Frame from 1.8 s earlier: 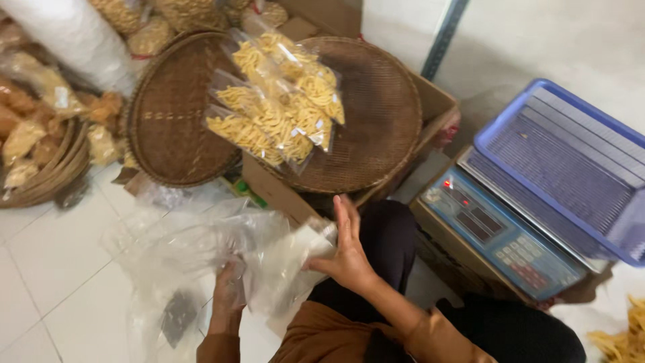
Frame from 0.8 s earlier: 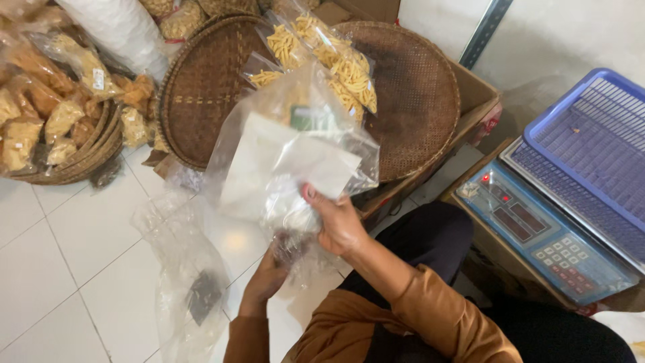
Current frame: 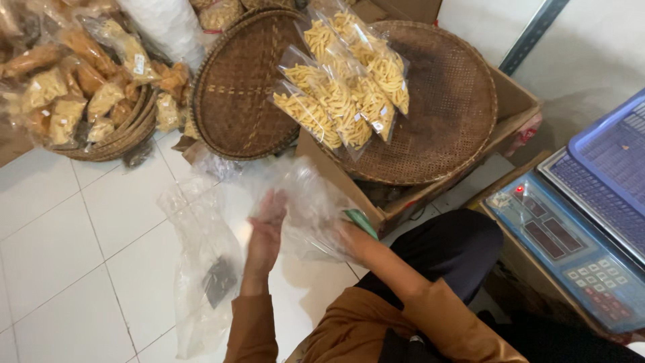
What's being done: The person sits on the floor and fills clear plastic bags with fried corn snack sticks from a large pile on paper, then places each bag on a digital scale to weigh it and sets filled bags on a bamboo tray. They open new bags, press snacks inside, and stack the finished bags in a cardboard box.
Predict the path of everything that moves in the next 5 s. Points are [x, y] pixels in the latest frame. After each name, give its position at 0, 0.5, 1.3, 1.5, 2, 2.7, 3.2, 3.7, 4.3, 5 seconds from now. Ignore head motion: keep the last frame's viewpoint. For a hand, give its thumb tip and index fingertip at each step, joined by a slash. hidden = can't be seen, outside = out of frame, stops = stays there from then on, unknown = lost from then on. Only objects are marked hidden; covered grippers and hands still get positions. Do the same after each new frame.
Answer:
clear plastic bag of paper labels: [314, 212] [331, 243] [337, 218] [338, 210] [334, 217] [343, 205] [350, 195] [318, 228] [331, 244] hidden
long clear plastic bag with dark label: [205, 264] [205, 264] [205, 264] [205, 264] [205, 253] [194, 337] [209, 320] [223, 291] [258, 208] [287, 254]
left hand: [275, 224]/[277, 196] [306, 257]/[308, 251] [202, 271]/[191, 274] [205, 329]/[197, 340] [193, 332]/[181, 346] [310, 306]/[305, 294] [290, 256]/[285, 256] [261, 226]/[259, 222] [321, 232]/[325, 226] [284, 231]/[280, 224]
right hand: [329, 236]/[317, 224] [366, 223]/[355, 198] [355, 219]/[351, 208] [359, 211]/[357, 199] [354, 216]/[353, 202] [361, 210]/[362, 195] [370, 201]/[371, 190] [346, 243]/[334, 224] [331, 244]/[326, 234] [367, 231]/[355, 224]

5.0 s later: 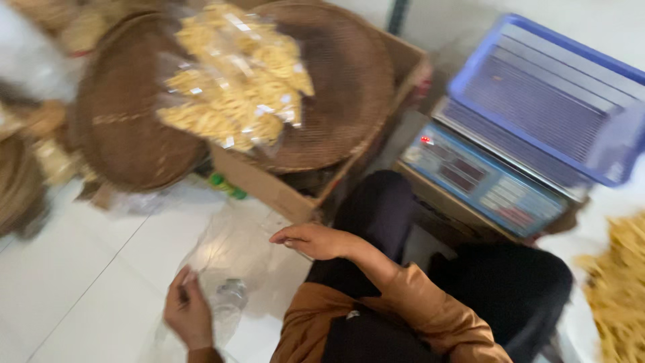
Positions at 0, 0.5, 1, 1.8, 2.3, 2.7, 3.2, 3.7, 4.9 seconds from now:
left hand: [200, 275]/[194, 269] [311, 260]/[307, 255] [329, 245]/[327, 239] [479, 241]/[489, 235] outside [596, 357]/outside [607, 350]/[626, 352] [611, 352]/[631, 352] outside
right hand: [285, 247]/[272, 242] [519, 291]/[514, 279] outside outside outside outside outside outside outside

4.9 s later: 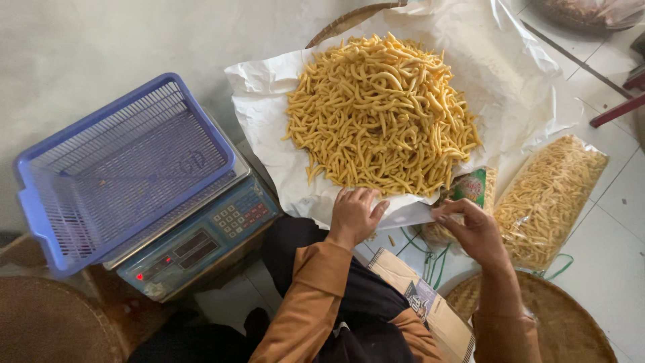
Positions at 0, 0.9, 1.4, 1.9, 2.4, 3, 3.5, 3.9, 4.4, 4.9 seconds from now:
small clear plastic snack bag: [408, 214] [398, 203] [395, 216] [393, 235] [394, 205] [363, 168] [349, 146] [360, 122] [365, 89] [367, 90]
left hand: [385, 202]/[377, 191] [390, 197]/[382, 200] [396, 211]/[379, 214] [386, 240]/[387, 229] [394, 244]/[397, 218] [382, 224]/[392, 199] [336, 172]/[343, 145] [342, 109]/[338, 110] [353, 86]/[362, 70] [360, 76]/[363, 60]
right hand: [439, 218]/[440, 213] [422, 169]/[421, 162] [407, 221]/[415, 202] [418, 248]/[407, 242] [424, 292]/[401, 266] [380, 218]/[360, 199] [340, 179]/[329, 173] [399, 78]/[416, 43] [378, 82]/[399, 42] [416, 39]/[431, 33]

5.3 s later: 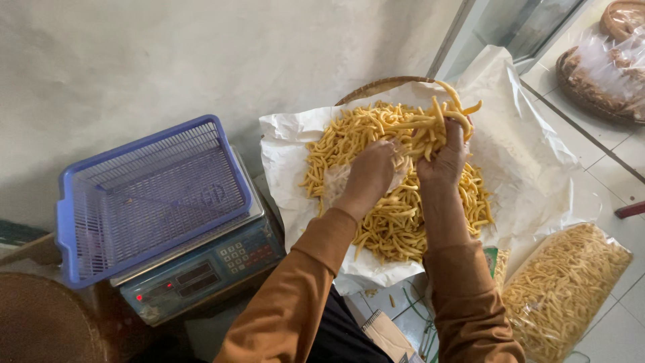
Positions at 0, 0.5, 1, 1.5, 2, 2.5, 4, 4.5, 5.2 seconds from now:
small clear plastic snack bag: [368, 179] [367, 178] [375, 179] [364, 187] [354, 194] [360, 196] [366, 206] [360, 214] [356, 211]
handful of yellow corn sticks: [439, 121] [418, 147] [407, 154] hidden hidden hidden hidden hidden hidden
left hand: [388, 158]/[392, 151] [383, 155]/[388, 146] [380, 155]/[382, 139] [359, 166]/[364, 148] [343, 186]/[342, 156] [355, 188]/[354, 160] [363, 176]/[365, 154] [365, 179]/[374, 149] [314, 196]/[335, 194]
right hand: [451, 117]/[448, 114] [416, 142]/[436, 127] [427, 151]/[432, 124] [450, 165]/[476, 159] [394, 185]/[423, 163] [443, 154]/[457, 153] [389, 166]/[386, 157] [372, 214]/[372, 202] [371, 230]/[358, 203]

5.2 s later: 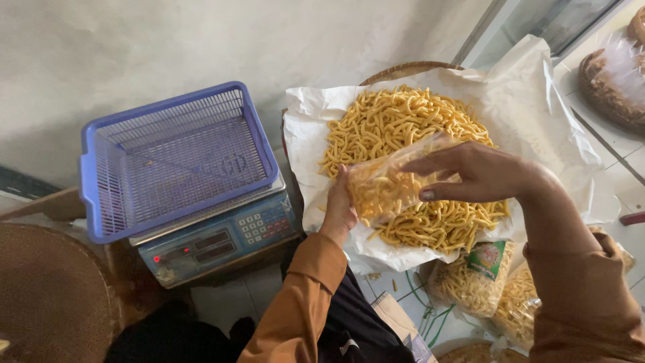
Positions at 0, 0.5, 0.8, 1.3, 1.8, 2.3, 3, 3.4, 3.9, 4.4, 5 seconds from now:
small clear plastic snack bag: [391, 184] [387, 192] [389, 190] [387, 195] [385, 212] [388, 203] [388, 193] [393, 196] [408, 190] [406, 186] [388, 189]
handful of yellow corn sticks: hidden hidden hidden hidden hidden hidden hidden [444, 178] [480, 148] [433, 160] hidden
left hand: [344, 168]/[364, 168] [334, 172]/[344, 177] [333, 178]/[355, 182] [374, 188]/[360, 174] [384, 195]/[378, 190] [382, 178]/[380, 180] [380, 178]/[377, 172] [385, 176]/[382, 173] [412, 161]/[406, 161] [408, 159]/[409, 145] [379, 154]/[384, 140]
right hand: [418, 198]/[401, 172] [400, 179]/[381, 174] [401, 179]/[382, 173] [375, 222]/[374, 218] [400, 188]/[406, 166] [416, 182]/[417, 163] [409, 196]/[427, 168] [431, 178]/[449, 169] [472, 146]/[501, 141] [426, 164]/[448, 141] [441, 169]/[433, 167]

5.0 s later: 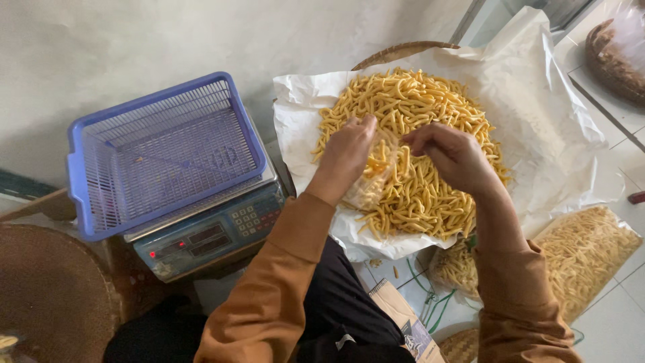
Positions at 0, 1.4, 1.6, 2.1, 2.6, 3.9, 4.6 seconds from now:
small clear plastic snack bag: [373, 171] [373, 174] [374, 174] [376, 174] [387, 181] [374, 186] [367, 179]
handful of yellow corn sticks: hidden hidden hidden [433, 152] [411, 141] hidden hidden
left hand: [362, 136]/[367, 121] [367, 156]/[374, 154] [368, 156]/[375, 154] [369, 151]/[366, 135] [377, 143]/[378, 130] [370, 156]/[376, 136] [352, 146]/[360, 129]
right hand: [424, 148]/[415, 146] [406, 177]/[419, 155] [379, 193]/[395, 155] [420, 155]/[427, 145] [401, 148]/[412, 132] [378, 176]/[379, 170] [408, 175]/[404, 159]

